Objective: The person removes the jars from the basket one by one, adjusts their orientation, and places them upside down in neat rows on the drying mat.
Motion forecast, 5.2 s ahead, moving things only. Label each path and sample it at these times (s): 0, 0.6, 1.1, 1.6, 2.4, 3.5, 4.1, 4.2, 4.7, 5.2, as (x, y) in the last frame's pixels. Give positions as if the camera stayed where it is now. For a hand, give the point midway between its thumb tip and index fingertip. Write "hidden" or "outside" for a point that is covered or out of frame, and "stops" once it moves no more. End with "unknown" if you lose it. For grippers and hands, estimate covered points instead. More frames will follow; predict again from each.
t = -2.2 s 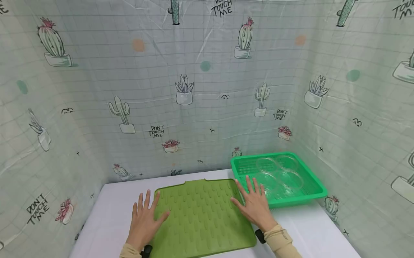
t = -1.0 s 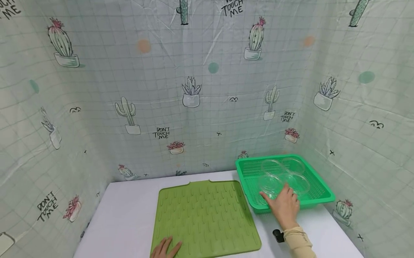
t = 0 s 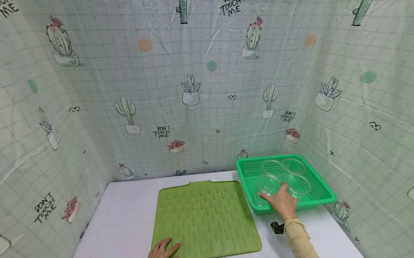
clear plastic jar: (268, 188) (268, 187) (269, 184) (268, 180) (254, 179) (237, 189) (235, 193) (235, 194) (230, 198) (229, 199)
left hand: (185, 249) (184, 248) (182, 246) (180, 245) (180, 245) (180, 242) (200, 186) (205, 185) (225, 190) (223, 191)
right hand: (272, 187) (271, 185) (272, 182) (270, 178) (254, 179) (236, 191) (233, 194) (233, 196) (229, 200) (228, 201)

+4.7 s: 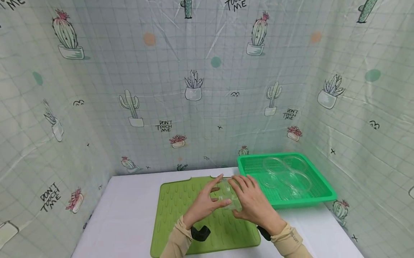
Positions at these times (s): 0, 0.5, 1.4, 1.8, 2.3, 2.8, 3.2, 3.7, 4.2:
clear plastic jar: (232, 193) (230, 193) (226, 191) (225, 190) (226, 192) (225, 192) (221, 191) (213, 189) (193, 182)
left hand: (227, 185) (226, 186) (213, 184) (211, 183) (212, 184) (211, 185) (206, 187) (190, 217) (172, 242)
right hand: (232, 195) (230, 196) (254, 169) (252, 175) (244, 182) (241, 183) (238, 183) (228, 180) (201, 175)

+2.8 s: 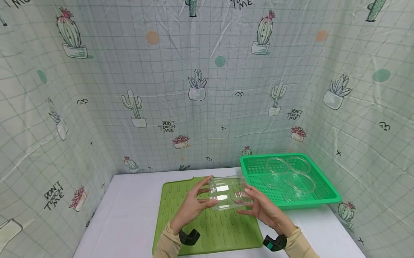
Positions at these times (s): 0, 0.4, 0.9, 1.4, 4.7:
clear plastic jar: (230, 193) (225, 193) (217, 191) (198, 183) (175, 187)
left hand: (215, 186) (210, 188) (194, 219) (175, 244) unknown
right hand: (246, 185) (242, 184) (232, 182) (205, 176) (267, 192)

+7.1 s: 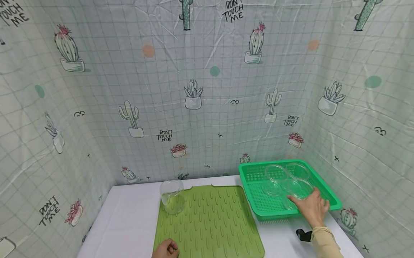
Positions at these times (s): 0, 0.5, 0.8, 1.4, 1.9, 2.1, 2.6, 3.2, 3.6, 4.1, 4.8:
clear plastic jar: (299, 193) (299, 192) (298, 189) (289, 183) (277, 182) (272, 183) (265, 188) (263, 190) (264, 192) (258, 195) (248, 198)
right hand: (301, 190) (302, 189) (300, 186) (292, 181) (278, 181) (273, 183) (261, 187) (259, 189) (257, 192) (252, 196) (246, 201)

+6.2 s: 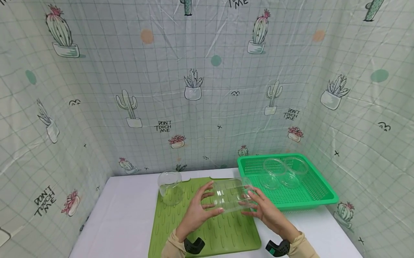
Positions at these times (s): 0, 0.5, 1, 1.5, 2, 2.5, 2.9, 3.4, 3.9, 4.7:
clear plastic jar: (233, 195) (232, 195) (228, 187) (222, 181) (212, 182) (202, 186) stops
left hand: (219, 193) (216, 195) (193, 227) (180, 237) stops
right hand: (249, 187) (246, 186) (243, 181) (231, 177) (215, 179) (203, 183) (202, 183) (206, 182) (217, 181) (283, 166)

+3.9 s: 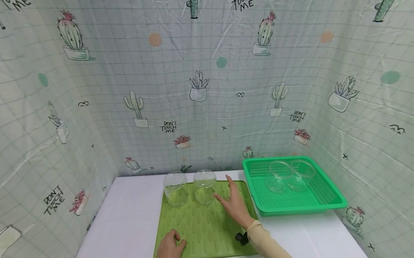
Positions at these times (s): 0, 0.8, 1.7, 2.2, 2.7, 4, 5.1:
clear plastic jar: (278, 176) (278, 176) (275, 177) (276, 176) (275, 172) (259, 174) (241, 191)
left hand: (185, 238) (185, 238) (184, 238) (185, 238) (185, 236) (187, 233) (232, 182)
right hand: (222, 183) (289, 169) (281, 171) (280, 169) (280, 165) (257, 172) (232, 193)

